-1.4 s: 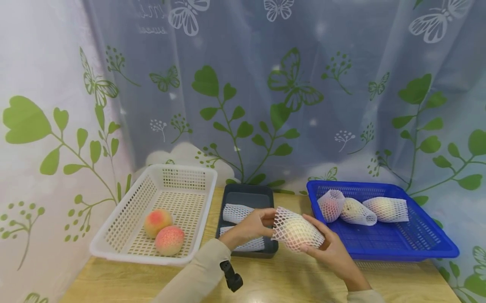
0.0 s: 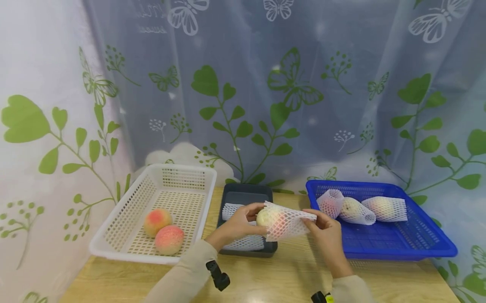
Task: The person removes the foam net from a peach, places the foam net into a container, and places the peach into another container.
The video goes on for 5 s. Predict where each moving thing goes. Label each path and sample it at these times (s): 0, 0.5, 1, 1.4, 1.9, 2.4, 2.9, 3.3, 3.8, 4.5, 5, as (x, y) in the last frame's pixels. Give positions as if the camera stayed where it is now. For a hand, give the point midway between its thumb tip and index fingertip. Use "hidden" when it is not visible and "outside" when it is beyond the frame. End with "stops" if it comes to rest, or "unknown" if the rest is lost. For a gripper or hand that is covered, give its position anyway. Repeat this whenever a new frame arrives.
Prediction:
pale yellow peach: (272, 221) (239, 207) (203, 202) (189, 202) (187, 208) (190, 214) (189, 218) stops
white foam net: (286, 222) (277, 210) (248, 215) (243, 220) (241, 227) stops
left hand: (267, 213) (238, 201) (205, 197) (192, 196) (191, 201) (194, 208) (194, 212) (193, 211) (192, 208) (193, 202) (211, 196)
right hand: (300, 211) (291, 202) (263, 210) (253, 211) (252, 219) (252, 220) (251, 220) (251, 219) (252, 216) (257, 210) (274, 202)

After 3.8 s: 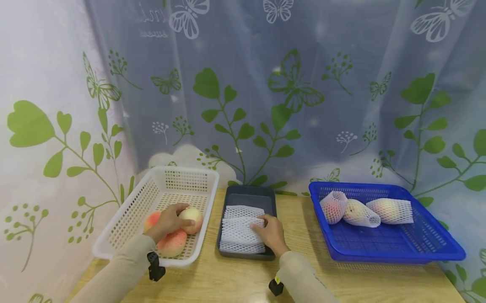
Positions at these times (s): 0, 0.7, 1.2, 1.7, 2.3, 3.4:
left hand: (195, 211) (195, 204) (213, 198) (245, 199) (282, 210) (325, 235)
right hand: (254, 218) (259, 212) (276, 203) (303, 196) (351, 194) (386, 184)

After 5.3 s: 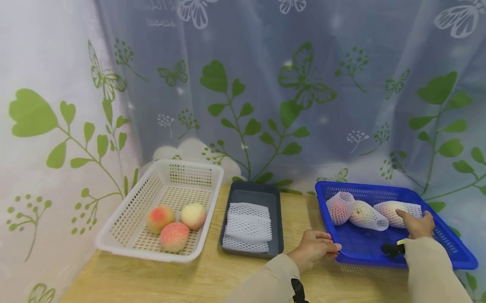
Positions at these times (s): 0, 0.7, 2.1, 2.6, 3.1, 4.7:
red and yellow peach: (395, 213) hidden (390, 220) hidden hidden (388, 196)
white foam net: (398, 213) hidden (389, 218) hidden hidden (385, 198)

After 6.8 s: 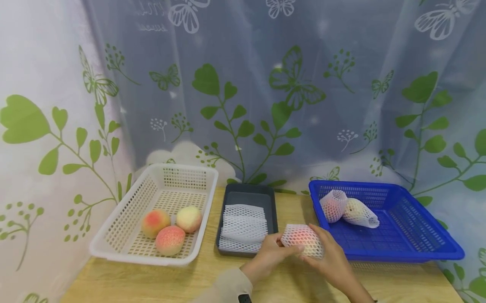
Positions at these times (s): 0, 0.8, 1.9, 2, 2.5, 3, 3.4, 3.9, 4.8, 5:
red and yellow peach: (304, 241) (299, 263) (298, 258) (299, 258) (300, 254) stops
white foam net: (302, 241) (297, 262) (297, 257) (297, 258) (299, 253) stops
left hand: (298, 238) (289, 261) (286, 256) (285, 256) (284, 254) (284, 255) (284, 255) (280, 248) (262, 208) (258, 202)
right hand: (302, 235) (298, 256) (297, 252) (297, 252) (297, 247) (296, 246) (296, 245) (297, 240) (331, 221) (336, 221)

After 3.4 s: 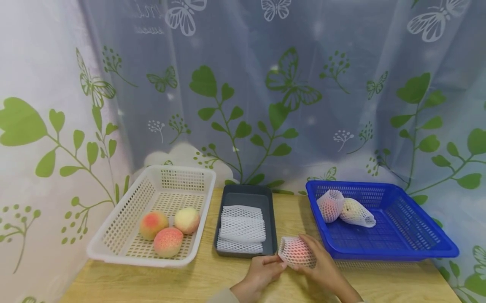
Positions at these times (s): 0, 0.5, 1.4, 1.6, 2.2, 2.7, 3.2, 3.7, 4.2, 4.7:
left hand: (282, 255) (278, 248) (260, 208) (255, 203) (252, 201) (258, 204) (277, 219) (288, 231) (290, 240) (291, 242)
right hand: (294, 245) (295, 240) (327, 221) (332, 220) (342, 222) (340, 222) (317, 225) (297, 237) (294, 245) (293, 246)

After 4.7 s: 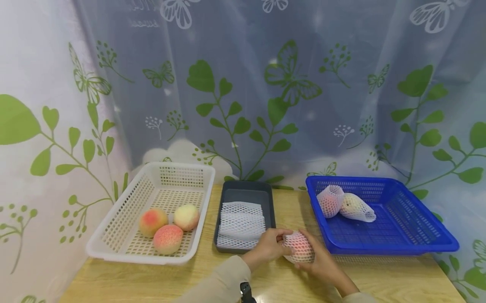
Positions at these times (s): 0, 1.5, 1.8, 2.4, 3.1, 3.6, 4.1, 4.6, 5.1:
red and yellow peach: (298, 247) (297, 239) (298, 239) (293, 237) (286, 235) (283, 232) (274, 226) (252, 215) (221, 204)
white foam net: (298, 247) (294, 238) (295, 238) (295, 236) (291, 235) (287, 232) (282, 226) (275, 217) (268, 206)
left hand: (291, 238) (277, 220) (278, 224) (278, 229) (273, 234) (272, 230) (267, 221) (251, 209) (223, 198)
right hand: (293, 242) (291, 232) (291, 231) (295, 231) (293, 229) (296, 224) (294, 219) (289, 210) (282, 202)

